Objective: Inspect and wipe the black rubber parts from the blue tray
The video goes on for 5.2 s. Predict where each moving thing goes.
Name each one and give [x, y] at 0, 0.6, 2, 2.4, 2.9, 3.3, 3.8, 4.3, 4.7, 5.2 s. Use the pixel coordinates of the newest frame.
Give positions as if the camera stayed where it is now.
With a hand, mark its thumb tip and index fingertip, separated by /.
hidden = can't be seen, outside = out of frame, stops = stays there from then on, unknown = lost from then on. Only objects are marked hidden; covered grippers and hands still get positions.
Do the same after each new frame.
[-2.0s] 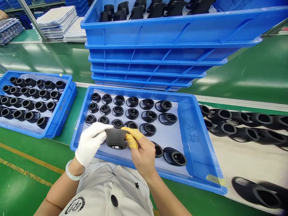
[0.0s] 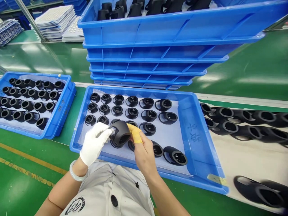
black rubber part: [120, 133] [169, 123] [170, 134] stops
black rubber part: hidden [104, 139] [117, 134] [119, 137] [122, 139] [117, 140] [120, 136] [123, 143] [122, 143] [116, 140]
left hand: [111, 130]/[111, 134] [108, 128]/[109, 125] [106, 126]/[108, 124] [109, 128]/[113, 127] [110, 133]/[113, 132] [111, 133]/[112, 137] [110, 127]/[114, 129] [119, 146]/[118, 140] [114, 140]/[116, 132] [113, 130]/[115, 133]
right hand: [132, 131]/[125, 126] [157, 130]/[174, 121] [128, 131]/[120, 138] [128, 135]/[122, 138] [132, 133]/[122, 129] [129, 138]/[121, 143] [123, 136]/[123, 142] [126, 133]/[126, 140] [137, 136]/[126, 136] [128, 141]/[125, 149]

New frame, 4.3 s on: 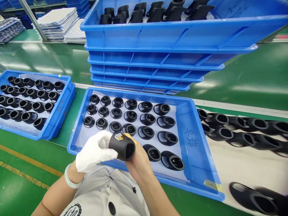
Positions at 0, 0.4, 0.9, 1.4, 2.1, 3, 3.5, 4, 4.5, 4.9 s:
black rubber part: [122, 147] [121, 146] [114, 144] [117, 135] [112, 143] [86, 137] [83, 137] stops
black rubber part: hidden hidden hidden hidden hidden [114, 144] [113, 138] [115, 138] [115, 144] [124, 142]
left hand: [117, 150]/[116, 143] [112, 143]/[115, 135] [111, 133]/[114, 135] [106, 130]/[112, 130] [109, 140]/[113, 130] [84, 134]/[88, 132] [108, 129]/[109, 136] [107, 132]/[112, 131] unknown
right hand: [125, 136]/[124, 144] [135, 140]/[124, 139] [126, 145]/[123, 152] [127, 133]/[124, 137] [119, 136]/[118, 145] [116, 148]/[113, 138] [114, 147]/[119, 129] [120, 144]/[121, 128] [123, 136]/[119, 149] [121, 142]/[123, 148]

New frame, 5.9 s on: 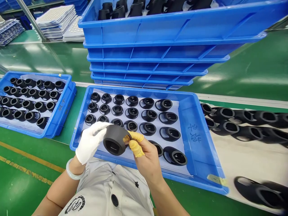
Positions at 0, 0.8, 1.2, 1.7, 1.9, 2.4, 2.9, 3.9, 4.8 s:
black rubber part: [117, 140] [118, 136] [119, 133] [121, 138] [119, 136] [114, 130] [102, 138] hidden hidden
black rubber part: [131, 143] [131, 143] [131, 143] [131, 143] [131, 143] [131, 143] [131, 143] [124, 137] [117, 139]
right hand: [130, 141]/[124, 135] [130, 132]/[124, 139] [122, 133]/[124, 137] [127, 131]/[124, 131] [128, 130]/[122, 131] [112, 139]/[120, 123] [104, 145]/[103, 134] [122, 142]/[128, 127] [128, 136]/[123, 143]

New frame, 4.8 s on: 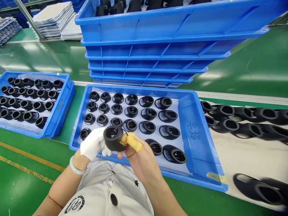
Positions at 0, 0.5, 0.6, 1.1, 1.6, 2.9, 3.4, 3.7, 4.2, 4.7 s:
black rubber part: [116, 139] [121, 137] [121, 138] [122, 141] [123, 141] [128, 132] [146, 132] [150, 136] outside [225, 139]
left hand: [114, 133]/[111, 144] [112, 127]/[116, 136] [113, 131]/[115, 137] [111, 135]/[115, 134] [113, 137]/[116, 137] [116, 130]/[116, 130] [127, 130]/[128, 128] [130, 132]/[132, 131] [129, 129]/[124, 127] [130, 131]/[124, 128]
right hand: [127, 135]/[122, 143] [116, 139]/[117, 146] [117, 140]/[117, 144] [133, 137]/[126, 129] [132, 136]/[125, 130] [136, 135]/[133, 127] [133, 143]/[158, 132] [134, 143]/[161, 135] [260, 145]/outside [217, 140]/[233, 137]

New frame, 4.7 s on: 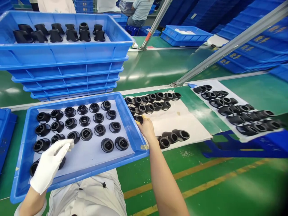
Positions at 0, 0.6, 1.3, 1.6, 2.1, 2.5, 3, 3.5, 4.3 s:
black rubber part: [139, 119] [130, 122] stops
black rubber part: [107, 145] [100, 144] [61, 149] [64, 151] [60, 155] [54, 161] [66, 147] [67, 153] [60, 157]
left hand: [71, 143]/[71, 141] [72, 146]/[75, 143] [51, 145]/[59, 150] [54, 149]/[61, 150] [48, 153]/[59, 146] [51, 153]/[59, 154] [58, 143]/[60, 148] [52, 150]/[60, 155] [54, 150]/[61, 150]
right hand: [137, 121]/[143, 116] [98, 147]/[101, 138] [74, 146]/[73, 137] [70, 149]/[68, 140] [64, 162]/[68, 144] [61, 165]/[61, 167] [70, 148]/[72, 152] [69, 153]/[69, 161] [68, 159]/[67, 162]

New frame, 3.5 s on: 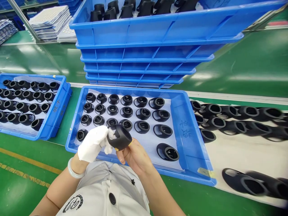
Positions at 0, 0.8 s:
right hand: [120, 138]/[118, 145] [126, 144]/[122, 146]

